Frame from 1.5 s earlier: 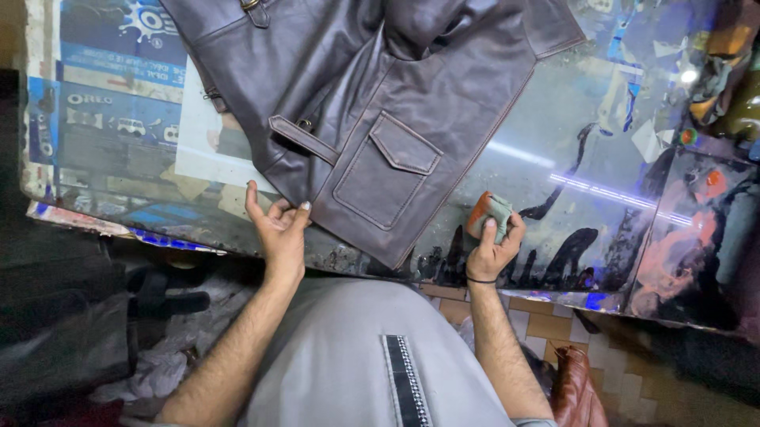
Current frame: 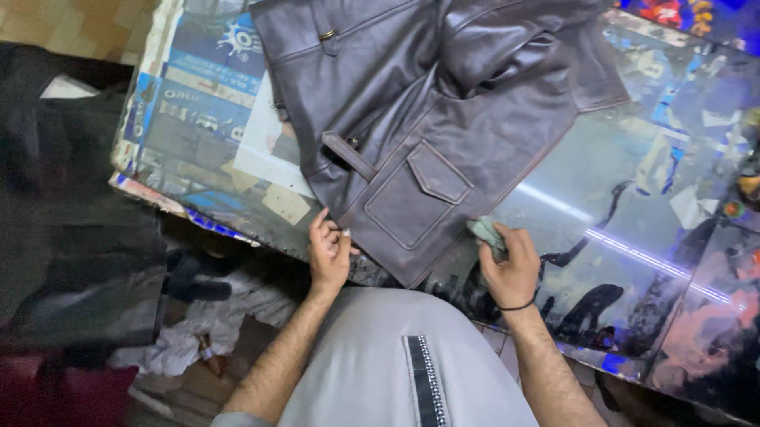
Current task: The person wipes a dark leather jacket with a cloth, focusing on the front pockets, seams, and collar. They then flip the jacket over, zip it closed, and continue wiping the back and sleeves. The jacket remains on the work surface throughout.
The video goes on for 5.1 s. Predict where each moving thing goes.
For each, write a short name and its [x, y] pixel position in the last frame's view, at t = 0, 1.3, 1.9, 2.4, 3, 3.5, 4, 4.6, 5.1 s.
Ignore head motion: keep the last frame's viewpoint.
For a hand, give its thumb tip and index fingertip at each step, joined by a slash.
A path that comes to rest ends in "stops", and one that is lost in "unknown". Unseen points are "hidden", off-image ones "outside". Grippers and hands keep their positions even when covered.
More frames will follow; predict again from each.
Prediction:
dark brown leather jacket: [416, 107] [343, 115] [261, 140] [261, 85] [242, 140] outside [384, 93] [364, 128] [364, 184]
green cloth with orange stain: [488, 234] [576, 239] [566, 244] [443, 149] [565, 258] outside [435, 341] [515, 252] [529, 354]
left hand: [348, 233]/[327, 208] [456, 224]/[473, 186] [199, 248]/[205, 225] unknown
right hand: [482, 243]/[493, 227] [578, 242]/[594, 237] [561, 244]/[576, 235] [450, 153]/[443, 125] [569, 273]/[572, 233] outside [458, 364]/[434, 319] [525, 261]/[522, 241] [537, 354]/[532, 333]

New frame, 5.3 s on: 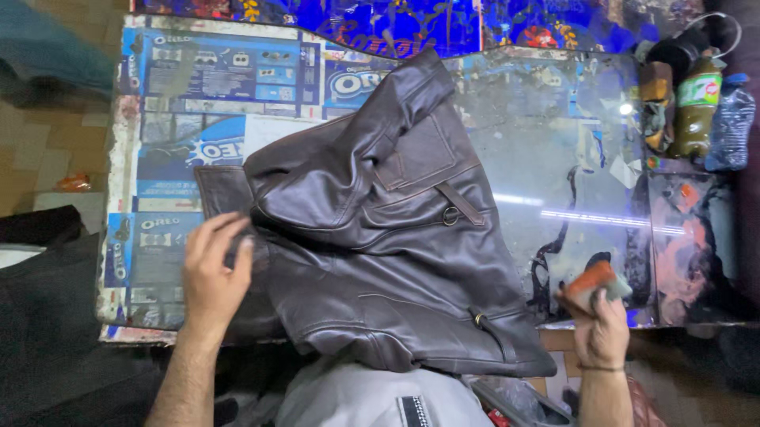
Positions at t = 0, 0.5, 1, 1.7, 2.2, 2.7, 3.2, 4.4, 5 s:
dark brown leather jacket: [374, 237] [366, 228] [365, 228] [380, 185] [362, 195] [364, 178] [387, 141] [386, 162] [395, 157]
green cloth with orange stain: [595, 288] [497, 135] [472, 102] [589, 171] [554, 236] [526, 164] [566, 177] [552, 201] [613, 228]
left hand: [254, 245]/[248, 226] [367, 233]/[367, 209] [372, 236]/[370, 202] [369, 184]/[378, 151] [362, 258]/[357, 226] [375, 210]/[360, 170] [378, 148]/[366, 117] [315, 208]/[315, 195] [265, 221]/[261, 212]
right hand: [602, 290]/[593, 269] [513, 120]/[492, 119] [478, 102]/[469, 94] [589, 174]/[594, 167] [559, 239]/[549, 225] [520, 162]/[525, 156] [569, 183]/[567, 165] [562, 202]/[554, 189] [614, 245]/[626, 226]

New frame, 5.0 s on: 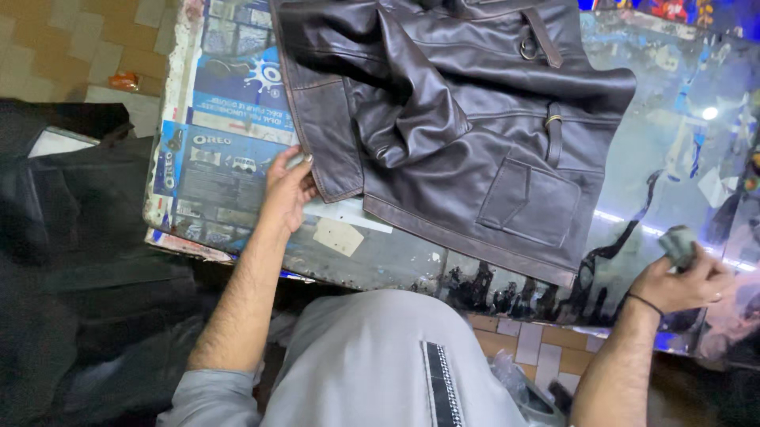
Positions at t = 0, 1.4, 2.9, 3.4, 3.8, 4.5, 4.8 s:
dark brown leather jacket: [457, 119] [486, 151] [443, 75] [449, 73] [484, 103] [462, 126] [464, 129]
left hand: [309, 160]/[306, 150] [385, 98]/[370, 71] [399, 185]/[397, 150] [366, 159]/[375, 138] [414, 187]/[440, 164] [437, 262]/[456, 224] [431, 273]/[448, 239]
right hand: [670, 263]/[691, 247] [443, 243]/[444, 226] [453, 233]/[469, 200] [500, 206]/[498, 181] [615, 224]/[624, 205] [513, 248]/[511, 230] [468, 258]/[476, 247]

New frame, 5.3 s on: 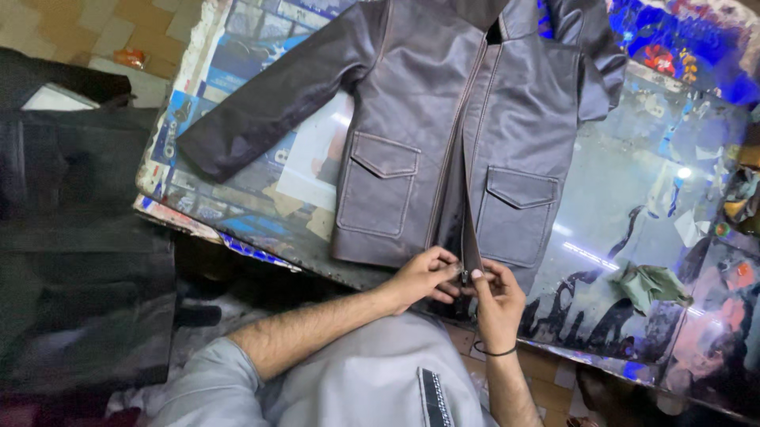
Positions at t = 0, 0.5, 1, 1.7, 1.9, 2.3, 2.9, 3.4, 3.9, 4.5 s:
dark brown leather jacket: [457, 142] [455, 151] [452, 161] [464, 146] [474, 144] [462, 150] [464, 160] [472, 160] [478, 164] [487, 160]
left hand: [455, 272]/[455, 267] [452, 290]/[448, 275] [441, 292]/[441, 278] [436, 283]/[432, 273] [445, 270]/[442, 263] [435, 260]/[439, 257] [448, 271]/[455, 275] [463, 275]/[463, 272] [456, 282]/[454, 274] [457, 280]/[464, 284]
right hand: [478, 272]/[479, 262] [464, 283]/[460, 281] [459, 288]/[455, 289] [428, 276]/[430, 276] [432, 272]/[431, 273] [444, 271]/[445, 275] [468, 280]/[473, 282] [472, 286]/[479, 288] [467, 286]/[477, 287] [485, 309]/[482, 292]

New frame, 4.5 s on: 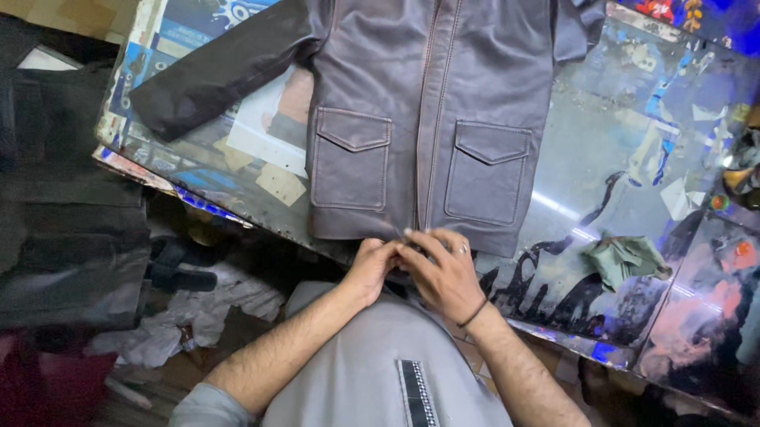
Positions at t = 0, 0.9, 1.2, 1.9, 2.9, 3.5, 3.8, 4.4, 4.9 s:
dark brown leather jacket: [430, 107] [428, 83] [426, 97] [404, 120] [397, 117] [434, 128] [428, 126] [384, 199] [362, 206]
left hand: [403, 239]/[412, 244] [419, 216]/[425, 241] [416, 238]/[419, 257] [363, 241]/[363, 268] [268, 74]/[275, 34] [261, 116]/[272, 91] [348, 37]/[359, 16] [307, 167]/[322, 124] [396, 159]/[413, 120]
right hand: [420, 266]/[414, 246] [430, 195]/[430, 190] [440, 109]/[444, 105] outside [506, 90]/[538, 64] [539, 207]/[579, 207] [544, 239]/[560, 237] [495, 301]/[509, 293] [456, 192]/[497, 165]

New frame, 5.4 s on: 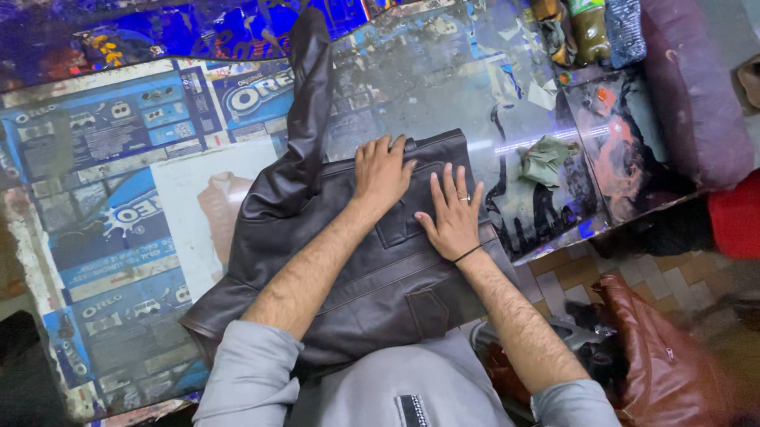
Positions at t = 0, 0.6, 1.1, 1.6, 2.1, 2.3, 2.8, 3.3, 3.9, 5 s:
green cloth with orange stain: [546, 160] [546, 160] [546, 160] [544, 141] [470, 108] [474, 102] [487, 119] [453, 129] [449, 136] [487, 118]
left hand: [413, 164]/[403, 136] [418, 157]/[420, 133] [471, 175]/[449, 141] [474, 168]/[460, 145] [475, 168]/[462, 150] [474, 168]/[463, 150] [451, 162]/[447, 150] [439, 170]/[433, 148] [440, 175]/[434, 156] [341, 180]/[356, 164]
right hand: [417, 215]/[434, 175] [421, 214]/[437, 176] [535, 199]/[555, 167] [534, 150]/[541, 130] [470, 119]/[466, 102] [472, 115]/[469, 99] [486, 124]/[488, 103] [466, 132]/[444, 121] [470, 132]/[452, 121] [494, 130]/[483, 109]

